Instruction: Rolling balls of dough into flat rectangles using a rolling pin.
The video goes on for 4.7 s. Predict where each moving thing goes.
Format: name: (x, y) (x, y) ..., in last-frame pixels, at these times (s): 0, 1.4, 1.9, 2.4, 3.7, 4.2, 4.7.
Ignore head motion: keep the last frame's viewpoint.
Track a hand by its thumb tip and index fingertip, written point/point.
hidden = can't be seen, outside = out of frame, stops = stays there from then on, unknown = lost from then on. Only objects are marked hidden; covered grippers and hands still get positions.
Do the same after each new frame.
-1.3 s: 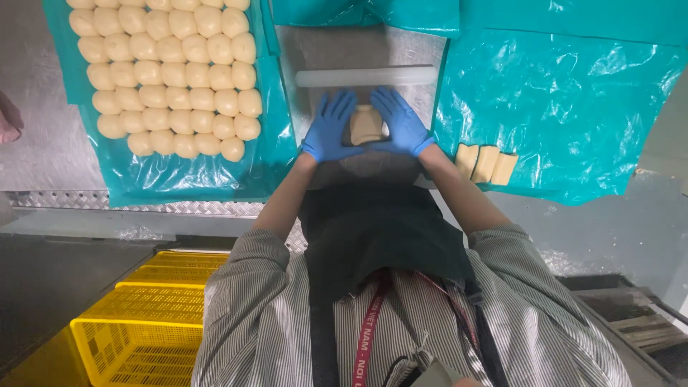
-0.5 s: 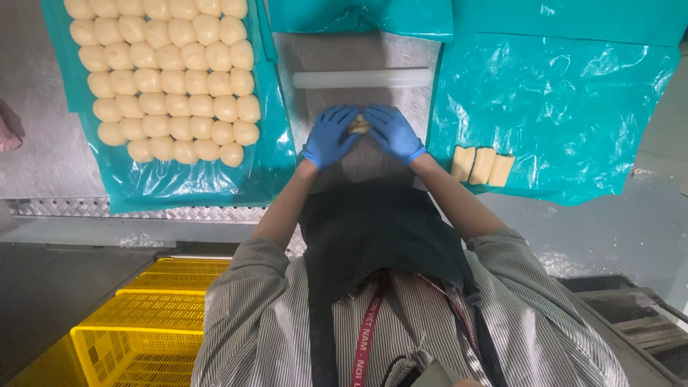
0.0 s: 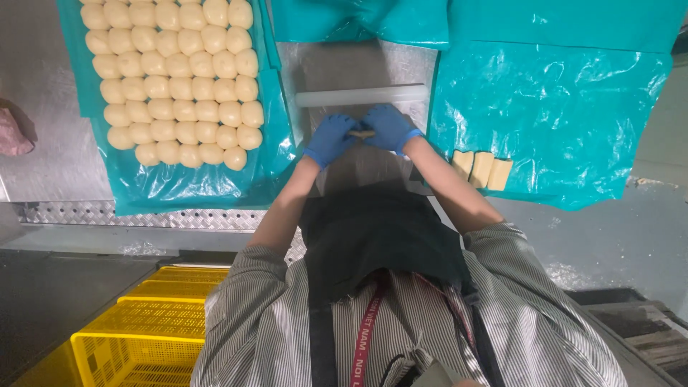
white rolling pin: (361, 96) (361, 96) (368, 137) (371, 135) (358, 87) (369, 97) (369, 97)
pale dough piece: (361, 133) (425, 138) (529, 165) (523, 165) (513, 178) stops
pale dough piece: (234, 158) (234, 158) (234, 158) (234, 158) (230, 147) (357, 125) (360, 128)
left hand: (355, 137)/(357, 127) (410, 136)/(408, 122) (367, 146)/(370, 125) (369, 144)/(369, 122) (243, 139)/(231, 146) (353, 138)/(355, 118) (348, 137)/(351, 115)
right hand: (364, 140)/(367, 128) (419, 140)/(416, 125) (524, 162)/(527, 154) (517, 164)/(522, 156) (385, 105)/(383, 82) (368, 135)/(364, 122) (371, 132)/(364, 111)

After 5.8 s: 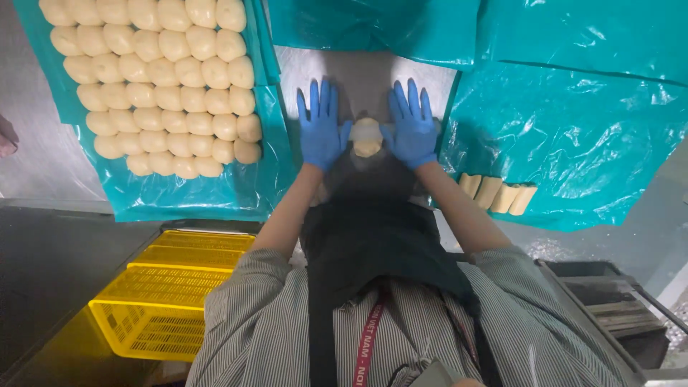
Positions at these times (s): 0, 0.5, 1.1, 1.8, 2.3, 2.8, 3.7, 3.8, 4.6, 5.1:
white rolling pin: (368, 131) (368, 125) (380, 141) (379, 166) (369, 102) (366, 126) stops
pale dough piece: (367, 138) (368, 135) (372, 123) (372, 141) (371, 152) (368, 158) (368, 164) (368, 160) (364, 146) (365, 139)
left hand: (351, 123)/(332, 85) (348, 101)/(324, 63) (356, 116)/(332, 80) (355, 173)/(348, 144) (344, 74)/(341, 56) (367, 129)/(367, 104) (363, 156)/(364, 131) (365, 174)/(362, 134) (362, 159)/(357, 120) (362, 147)/(355, 110)
right hand: (379, 128)/(392, 90) (383, 139)/(373, 115) (388, 117)/(407, 83) (393, 169)/(397, 146) (389, 106)/(382, 94) (370, 126)/(371, 96) (377, 153)/(368, 137) (379, 156)/(372, 138) (369, 159)/(371, 122) (369, 147)/(372, 108)

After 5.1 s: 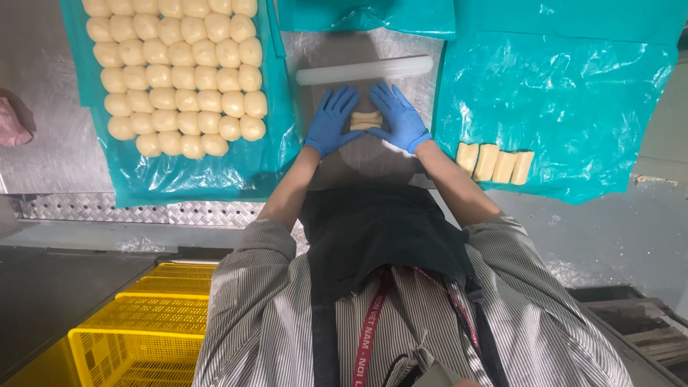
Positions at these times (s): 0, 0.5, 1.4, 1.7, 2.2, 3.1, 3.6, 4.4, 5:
white rolling pin: (364, 71) (364, 71) (364, 71) (364, 71) (390, 148) (375, 138) (343, 107) (359, 68) (363, 96)
pale dough piece: (365, 120) (365, 122) (423, 119) (436, 122) (562, 143) (528, 174) stops
pale dough piece: (253, 129) (253, 129) (253, 129) (253, 129) (253, 129) (253, 129) (243, 124) (347, 122) (354, 129)
left hand: (362, 131)/(356, 95) (360, 126)/(355, 115) (412, 112)/(417, 107) (425, 114)/(427, 106) (394, 148)/(393, 132) (372, 137)/(378, 126) (222, 123)/(221, 121) (348, 132)/(349, 118) (346, 140)/(344, 122)
right hand: (369, 130)/(372, 91) (367, 129)/(369, 117) (426, 123)/(431, 106) (443, 124)/(443, 109) (558, 140)/(566, 131) (534, 151)/(554, 137) (361, 122)/(353, 97) (378, 89)/(377, 72) (359, 138)/(353, 119)

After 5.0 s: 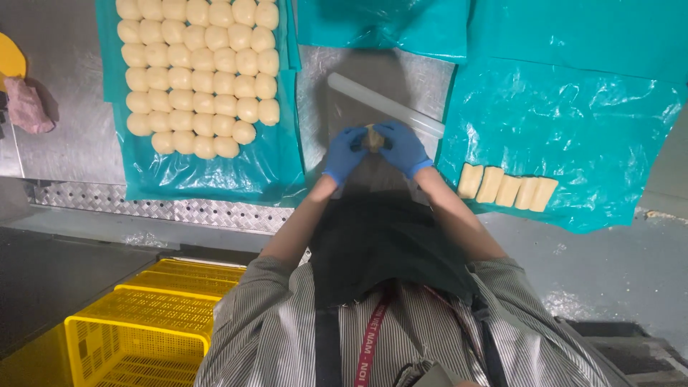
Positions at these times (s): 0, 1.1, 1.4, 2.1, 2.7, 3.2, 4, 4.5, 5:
white rolling pin: (387, 105) (373, 94) (373, 97) (381, 124) (376, 116) (371, 68) stops
pale dough piece: (374, 138) (376, 127) (376, 125) (378, 121) (376, 135) (375, 142) stops
left hand: (366, 148)/(365, 130) (356, 76)/(337, 44) (356, 80)/(345, 45) (363, 136)/(346, 106) (362, 153)/(355, 125) (371, 122)/(372, 112) (374, 121)/(374, 95) (375, 167)/(367, 129) (372, 171)/(371, 123)
right hand: (379, 147)/(375, 127) (384, 108)/(382, 74) (392, 123)/(380, 101) (392, 145)/(405, 111) (397, 141)/(400, 116) (392, 114)/(388, 107) (379, 116)/(379, 92) (375, 157)/(380, 120) (376, 161)/(376, 116)

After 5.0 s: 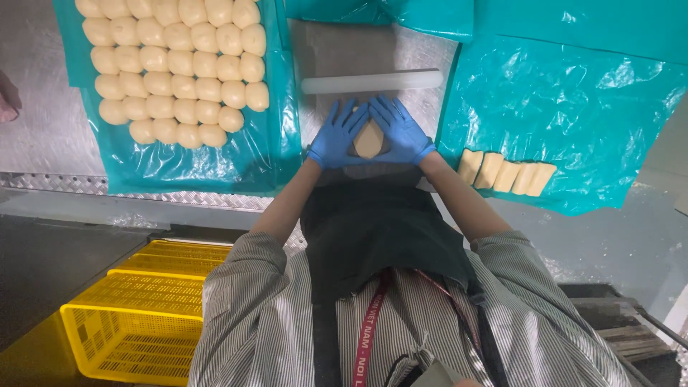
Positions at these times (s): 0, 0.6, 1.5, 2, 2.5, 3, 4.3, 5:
white rolling pin: (372, 82) (372, 82) (372, 82) (372, 82) (372, 82) (372, 82) (372, 82) (407, 128)
pale dough piece: (369, 135) (368, 139) (368, 125) (371, 120) (368, 122) (364, 117) (407, 119) (577, 137)
left hand: (368, 163)/(366, 111) (366, 166)/(364, 113) (367, 145)/(355, 101) (360, 134)/(353, 91) (361, 134)/(359, 108) (363, 130)/(356, 110) (390, 109)/(394, 103) (382, 134)/(379, 111)
right hand: (372, 153)/(372, 105) (363, 155)/(366, 118) (372, 142)/(376, 102) (376, 132)/(379, 92) (379, 127)/(377, 106) (371, 121)/(370, 111) (402, 121)/(407, 110) (548, 133)/(560, 121)

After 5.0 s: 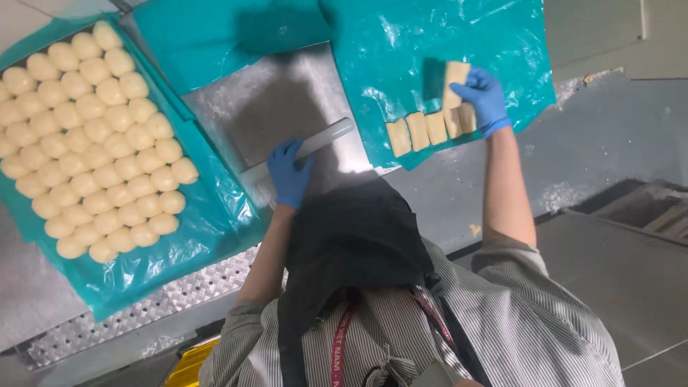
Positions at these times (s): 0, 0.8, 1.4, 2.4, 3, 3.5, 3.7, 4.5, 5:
white rolling pin: (298, 152) (299, 150) (297, 152) (282, 142) (247, 99) stops
pale dough piece: (456, 85) (489, 107) (487, 112) (474, 130) stops
pale dough ball: (163, 224) (163, 224) (163, 224) (163, 224) (161, 213) (225, 166) (294, 147) stops
left hand: (311, 157)/(298, 139) (304, 158)/(298, 141) (303, 158)/(297, 141) (282, 145)/(269, 131) (149, 210)/(156, 204) (248, 175)/(239, 171) (305, 168)/(307, 156) (296, 161)/(286, 145) (274, 161)/(269, 142)
right hand: (453, 87)/(458, 71) (487, 107)/(490, 97) (486, 110)/(491, 101) (470, 78)/(470, 75) (317, 131)/(312, 123) (325, 131)/(321, 124) (317, 138)/(312, 128) (305, 155)/(297, 142) (307, 148)/(298, 134)

